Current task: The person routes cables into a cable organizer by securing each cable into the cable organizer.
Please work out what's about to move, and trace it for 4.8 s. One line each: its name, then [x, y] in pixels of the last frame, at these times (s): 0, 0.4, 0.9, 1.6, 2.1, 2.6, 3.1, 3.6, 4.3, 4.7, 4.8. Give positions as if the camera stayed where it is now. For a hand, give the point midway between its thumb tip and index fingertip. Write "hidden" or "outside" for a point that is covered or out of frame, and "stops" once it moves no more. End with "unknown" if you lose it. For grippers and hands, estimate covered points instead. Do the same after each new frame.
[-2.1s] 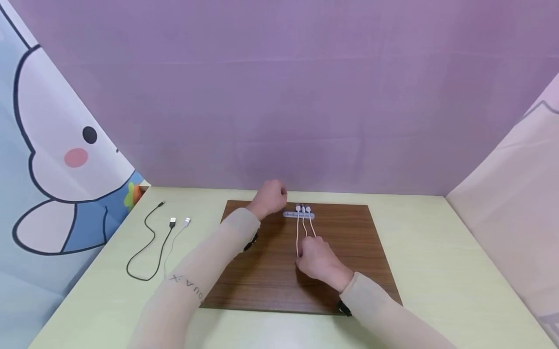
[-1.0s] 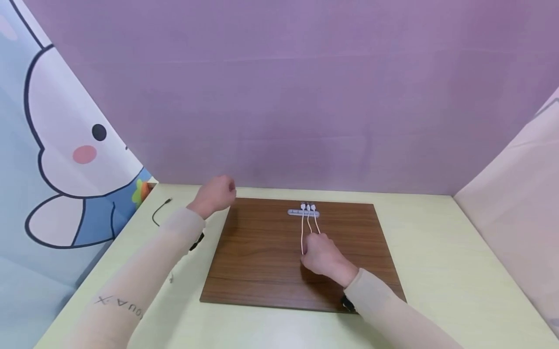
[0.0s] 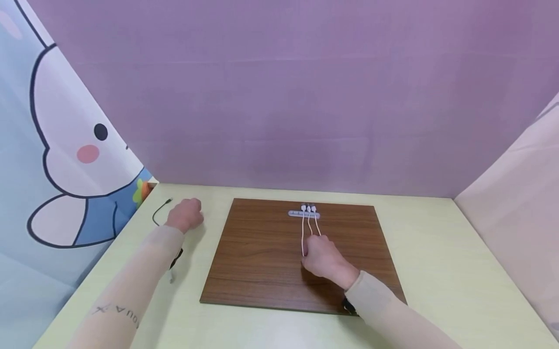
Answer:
short white USB cable: [172, 271] [172, 274] [171, 276] [172, 275] [178, 276] [205, 273] [230, 241] [260, 243] [282, 234] [288, 234] [288, 234]
left hand: [196, 213] [198, 217] [199, 219] [205, 220] [221, 221] [242, 213] [265, 214] [282, 208] [286, 196] stops
right hand: [303, 262] [302, 262] [300, 263] [300, 262] [297, 254] [286, 246] [279, 247] [271, 255] [277, 263] [284, 263] [286, 262]

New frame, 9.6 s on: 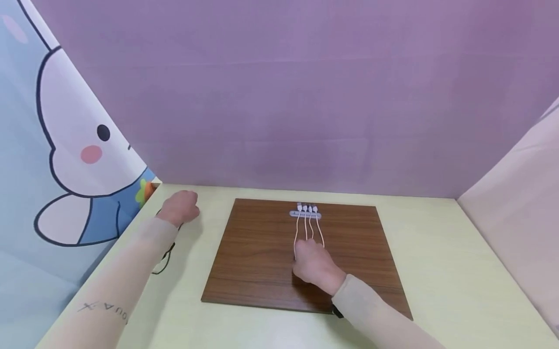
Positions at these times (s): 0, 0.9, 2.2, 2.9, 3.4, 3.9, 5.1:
black USB cable: [158, 272] [165, 267] [197, 268] [232, 267] [246, 265] [254, 266] [268, 266]
left hand: [189, 209] [188, 218] [235, 211] [266, 204] [276, 196] [281, 195] [295, 202]
right hand: [296, 268] [296, 266] [283, 252] [264, 242] [261, 246] [272, 251] [290, 254]

